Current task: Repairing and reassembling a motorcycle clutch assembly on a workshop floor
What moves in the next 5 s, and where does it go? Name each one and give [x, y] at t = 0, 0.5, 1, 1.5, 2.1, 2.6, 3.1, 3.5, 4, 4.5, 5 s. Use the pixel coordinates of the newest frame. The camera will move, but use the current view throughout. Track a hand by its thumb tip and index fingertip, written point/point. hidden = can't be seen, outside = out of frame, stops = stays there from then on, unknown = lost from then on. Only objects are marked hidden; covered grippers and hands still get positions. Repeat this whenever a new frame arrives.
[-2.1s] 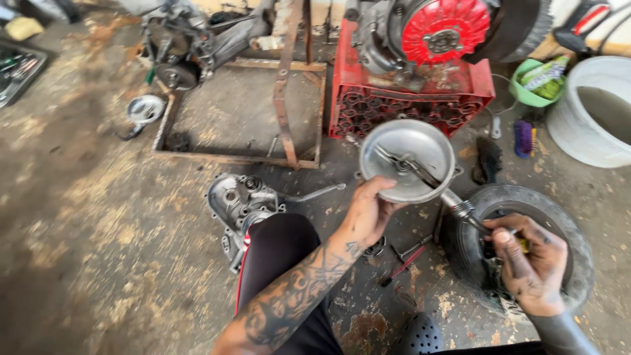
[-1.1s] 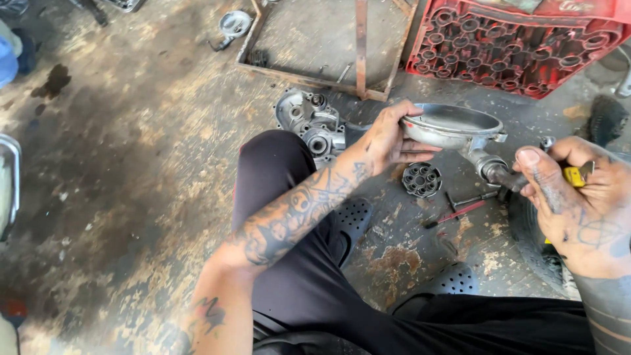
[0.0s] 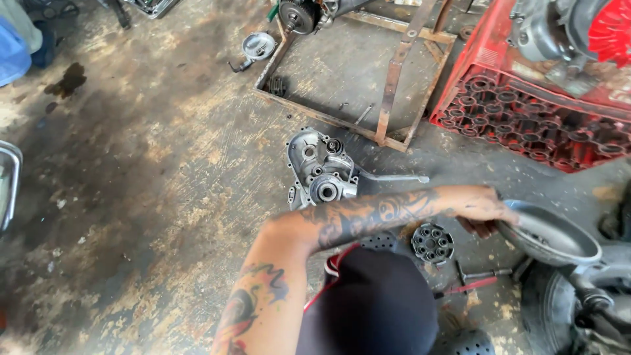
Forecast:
round silver cover with pipe: [548, 235] [534, 270] [558, 239] [509, 217] stops
yellow utility knife: hidden [626, 342] [583, 289] [550, 294] [519, 299] [529, 337] [522, 335] [517, 334] [524, 333] [532, 330] [541, 344]
perforated metal clutch basket: [432, 244] [432, 244] [432, 244] [432, 244] [448, 256] [447, 244] [435, 224] [447, 223] stops
small coil spring: hidden hidden hidden hidden hidden hidden hidden hidden hidden [490, 222] [499, 283]
left hand: [514, 223]/[502, 235] [488, 235]/[481, 242] [435, 261]/[430, 240] [445, 264]/[447, 224] [433, 270]/[472, 238] [436, 258]/[468, 229] [425, 241]/[455, 212] [451, 225]/[461, 212] [454, 223]/[460, 218] [486, 228]/[492, 215] [501, 279]/[509, 271]

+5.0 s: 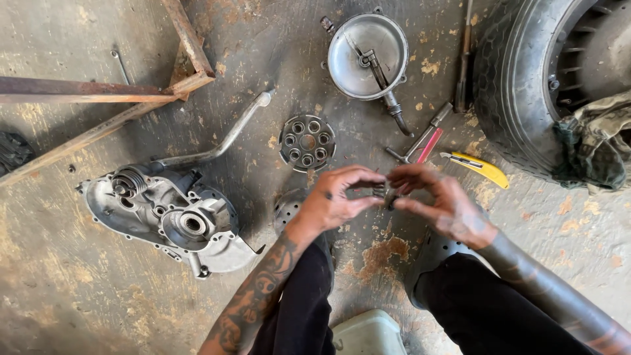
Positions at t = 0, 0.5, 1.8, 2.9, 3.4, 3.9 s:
small coil spring: [385, 194] [379, 201] hidden [353, 157] hidden hidden
left hand: [379, 200]/[383, 178] [379, 209]/[384, 196] [325, 148]/[322, 135] [312, 152]/[320, 136] [307, 157]/[311, 138] [324, 165]/[324, 154]
right hand: [393, 205]/[390, 174] [387, 206]/[385, 196] [337, 205]/[325, 201] [370, 162]/[362, 141] [368, 156]/[362, 138] [358, 159]/[357, 136]

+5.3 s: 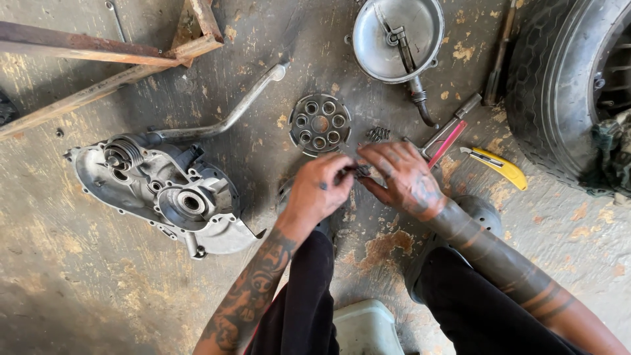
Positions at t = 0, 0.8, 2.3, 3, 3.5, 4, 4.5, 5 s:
perforated metal clutch basket: [319, 125] [319, 125] [319, 125] [319, 125] [319, 125] [339, 137] [382, 169] [361, 165]
small coil spring: [361, 172] [385, 154] hidden hidden hidden hidden hidden hidden
small coil spring: hidden [308, 137] [373, 155] hidden hidden hidden hidden hidden
left hand: [350, 175]/[356, 170] [308, 145]/[307, 133] [360, 166]/[357, 144] [356, 167]/[359, 151] [345, 160]/[328, 88] [344, 170]/[340, 96] [386, 211]/[383, 123] [326, 130]/[371, 136]
right hand: [362, 179]/[359, 146] [389, 156]/[386, 135] [369, 165]/[367, 142] [371, 171]/[372, 132] [383, 165]/[380, 148] [375, 172]/[384, 129] [420, 157]/[380, 148] [352, 214]/[358, 116]

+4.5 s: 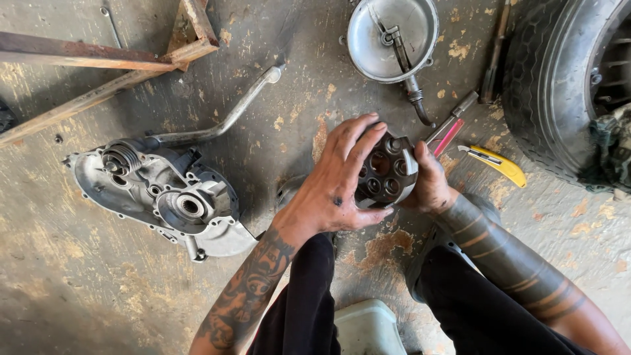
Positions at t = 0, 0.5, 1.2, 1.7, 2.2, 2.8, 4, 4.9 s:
perforated metal clutch basket: [384, 170] [362, 166] [423, 131] [437, 122] [447, 135] [355, 150] hidden hidden
bunch of metal spring cups: hidden hidden [331, 123] [341, 91] [341, 91] [341, 91] [341, 91] hidden
left hand: [388, 211]/[383, 124] [326, 131]/[372, 135] [335, 129]/[339, 107] [313, 128]/[321, 95] [401, 185]/[378, 95] [302, 138]/[356, 92] unknown
right hand: [422, 155]/[381, 147] [354, 215]/[358, 116] [406, 181]/[437, 68] [434, 166]/[461, 63] [512, 119]/[455, 91] [579, 129]/outside unknown

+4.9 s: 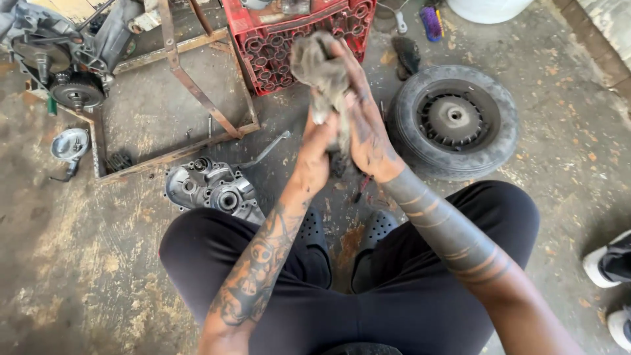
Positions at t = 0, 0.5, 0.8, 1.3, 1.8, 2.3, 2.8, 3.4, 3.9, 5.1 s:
perforated metal clutch basket: [321, 106] [340, 143] [342, 155] [335, 157] [324, 156] [311, 138] [303, 145] [304, 129] [340, 141] [347, 173]
dirty rag: [321, 74] [358, 114] [376, 123] [355, 135] [341, 115] [328, 155] [326, 126] [338, 139] [345, 157] [374, 153]
left hand: [334, 119]/[335, 83] [342, 153]/[340, 118] [329, 143]/[323, 128] [338, 147]/[339, 133] [319, 136]/[324, 122] [286, 135]/[289, 128] [308, 144]/[298, 131] [283, 134]/[287, 132] [318, 143]/[332, 155] [346, 162]/[349, 173]
right hand: [341, 98]/[332, 48] [363, 118]/[369, 93] [378, 116]/[382, 105] [351, 143]/[354, 110] [327, 158]/[331, 116] [330, 175]/[336, 169] [323, 164]/[316, 148] [335, 158]/[334, 143] [342, 151]/[340, 138] [375, 128]/[376, 132]

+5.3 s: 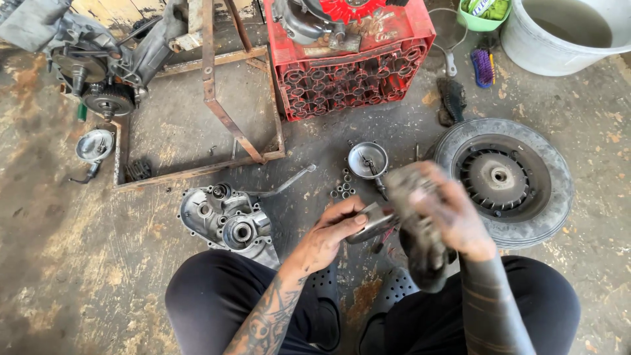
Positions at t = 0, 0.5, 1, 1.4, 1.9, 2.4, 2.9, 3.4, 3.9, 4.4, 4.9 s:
perforated metal clutch basket: [370, 223] [379, 201] [334, 203] [333, 202] [338, 203] [341, 209] [339, 209] [337, 212] [338, 209] [345, 208] [353, 213]
dirty rag: [418, 222] [416, 209] [370, 221] [367, 227] [412, 207] [384, 233] [444, 211] [385, 237] [431, 203] [380, 227] [392, 229]
left hand: [366, 220]/[366, 226] [356, 199]/[343, 173] [345, 200]/[329, 185] [303, 182]/[325, 179] [297, 186]/[326, 176] [306, 187]/[343, 178] [291, 186]/[351, 174] [296, 189]/[352, 178] [299, 196]/[345, 151] [352, 239]/[350, 160] [350, 229]/[369, 172]
right hand: [403, 192]/[401, 178] [411, 180]/[417, 171] [364, 207]/[372, 190] [357, 230]/[357, 198] [438, 174]/[425, 143] [371, 224]/[381, 211] [477, 179]/[466, 150] [381, 248]/[372, 217] [473, 166]/[455, 163] [370, 212]/[366, 198] [374, 204]/[377, 197]

